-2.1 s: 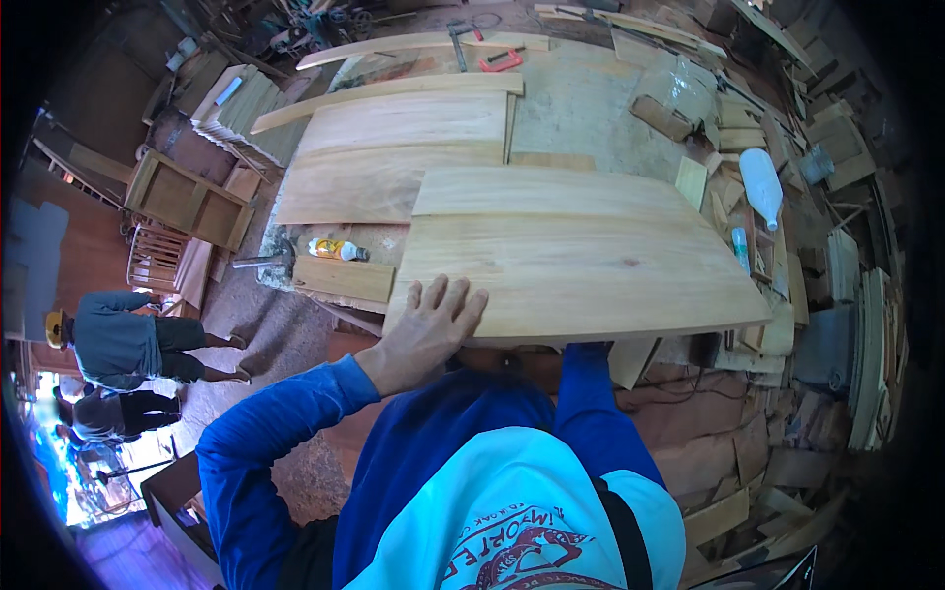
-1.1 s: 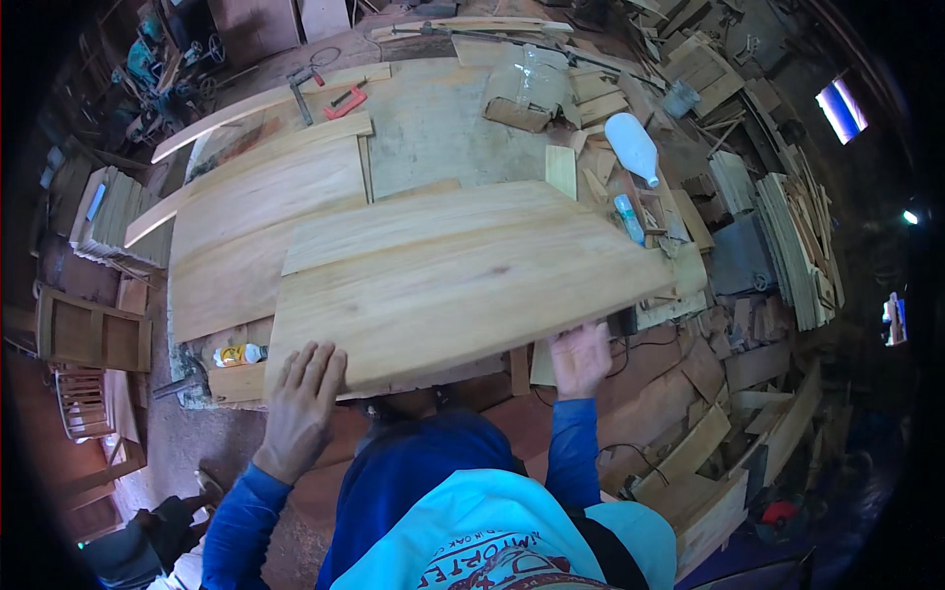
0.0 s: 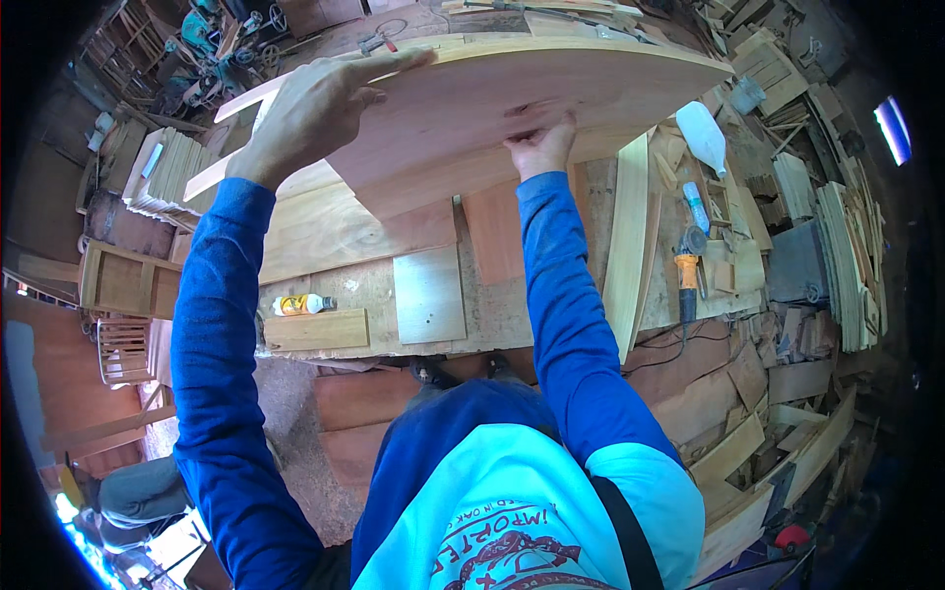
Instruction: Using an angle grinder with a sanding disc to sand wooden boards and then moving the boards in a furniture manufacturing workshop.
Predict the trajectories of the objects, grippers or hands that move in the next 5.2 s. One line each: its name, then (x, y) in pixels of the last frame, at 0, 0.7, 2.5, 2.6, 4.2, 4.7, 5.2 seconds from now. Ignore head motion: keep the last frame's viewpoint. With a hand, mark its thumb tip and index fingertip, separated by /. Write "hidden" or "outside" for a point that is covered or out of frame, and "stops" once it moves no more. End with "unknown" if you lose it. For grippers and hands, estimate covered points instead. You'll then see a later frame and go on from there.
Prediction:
wide light wooden panel: (499, 118) (515, 120) (507, 199) (510, 201) (558, 166) (405, 265) (405, 265)
left hand: (374, 94)/(422, 51) (365, 109)/(417, 72) (372, 303)/(374, 296) (371, 304)/(374, 298) (436, 233)/(436, 249) (423, 273)/(441, 279) (561, 237)/(569, 173)
right hand: (570, 111)/(538, 99) (631, 118)/(595, 109) (550, 273)/(547, 271) (551, 276)/(548, 273) (586, 227)/(584, 221) (581, 223)/(582, 220) (574, 238)/(537, 238)

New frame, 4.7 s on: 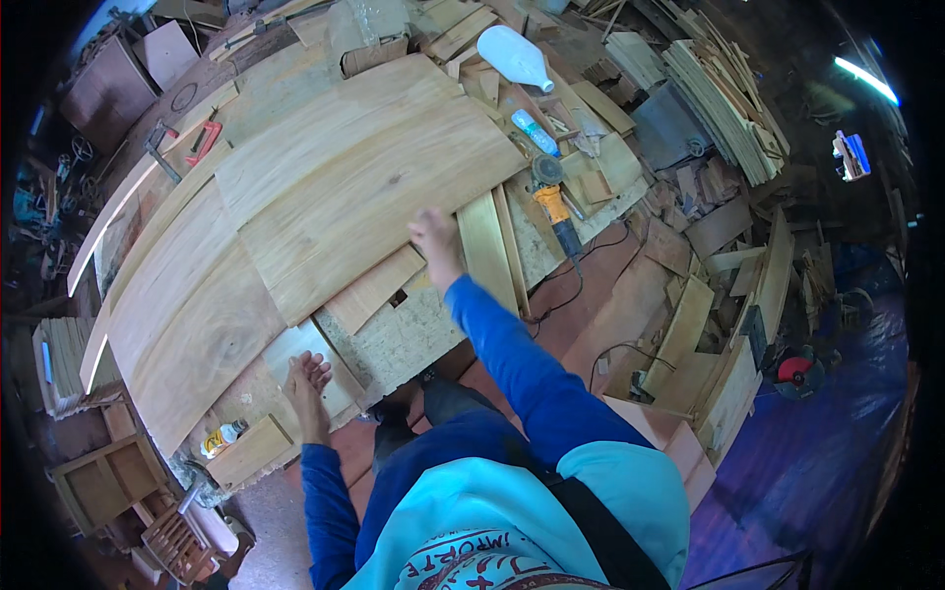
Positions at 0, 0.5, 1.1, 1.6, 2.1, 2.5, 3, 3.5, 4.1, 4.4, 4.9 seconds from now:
left hand: (291, 358)/(311, 350) (345, 327)/(321, 239) (372, 401)/(346, 365) (323, 492)/(316, 490) (444, 526)/(448, 524) (509, 472)/(514, 466) (473, 496)/(475, 495) (451, 526)/(454, 525) (486, 512)/(492, 510) (440, 551)/(442, 549) (420, 570)/(421, 568)
right hand: (412, 222)/(414, 215) (405, 251)/(371, 268) (361, 385)/(348, 362) (301, 423)/(289, 416) (331, 405)/(318, 403) (322, 453)/(312, 452) (333, 414)/(319, 410) (329, 438)/(324, 434) (314, 441)/(299, 431) (316, 420)/(300, 401) (323, 412)/(316, 401)

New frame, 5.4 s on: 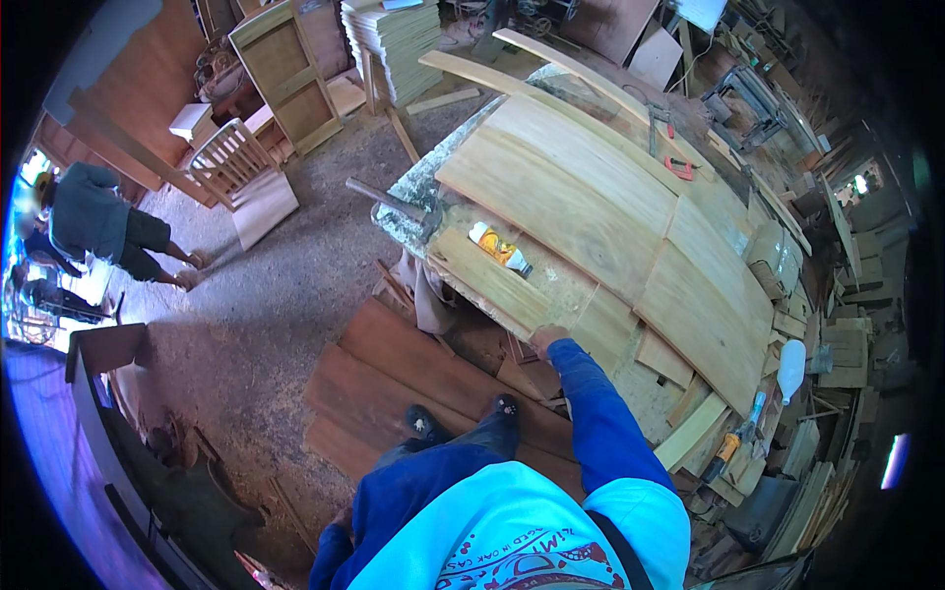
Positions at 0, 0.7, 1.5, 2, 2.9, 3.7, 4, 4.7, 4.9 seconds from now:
left hand: (360, 495)/(360, 499) (424, 489)/(421, 492) (361, 493)/(358, 493) (361, 491)/(357, 498) (355, 497)/(351, 494) (344, 435)/(341, 433) (537, 381)/(539, 355) (505, 371)/(502, 341) (506, 341)/(505, 310)
right hand: (539, 349)/(536, 346) (545, 330)/(547, 327) (545, 338)/(546, 327) (533, 335)/(537, 330) (539, 341)/(535, 336) (529, 343)/(532, 337) (525, 359)/(501, 371) (601, 414)/(614, 406) (589, 420)/(605, 403)

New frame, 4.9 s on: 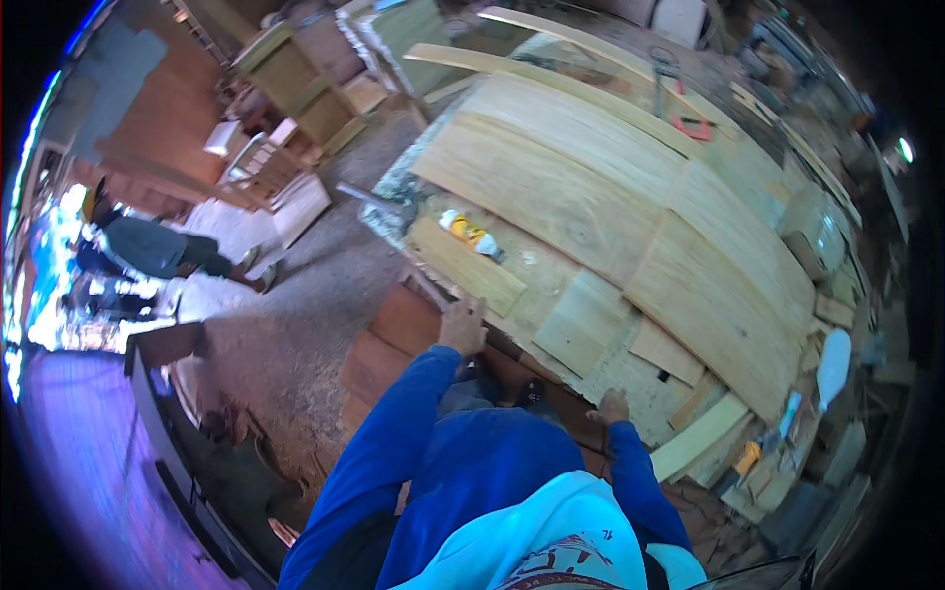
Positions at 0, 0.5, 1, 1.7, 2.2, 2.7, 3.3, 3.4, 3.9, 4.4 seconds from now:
left hand: (480, 331)/(477, 299) (466, 307)/(467, 294) (468, 304)/(471, 295) (483, 305)/(482, 296) (485, 308)/(485, 304) (486, 309)/(488, 304) (488, 300)/(486, 298) (487, 311)/(486, 309) stops
right hand: (587, 412)/(607, 394) (591, 407)/(603, 397) (598, 406)/(609, 398) (606, 399)/(615, 391) (602, 395)/(614, 383) (600, 396)/(611, 388) (604, 401)/(622, 383) stops

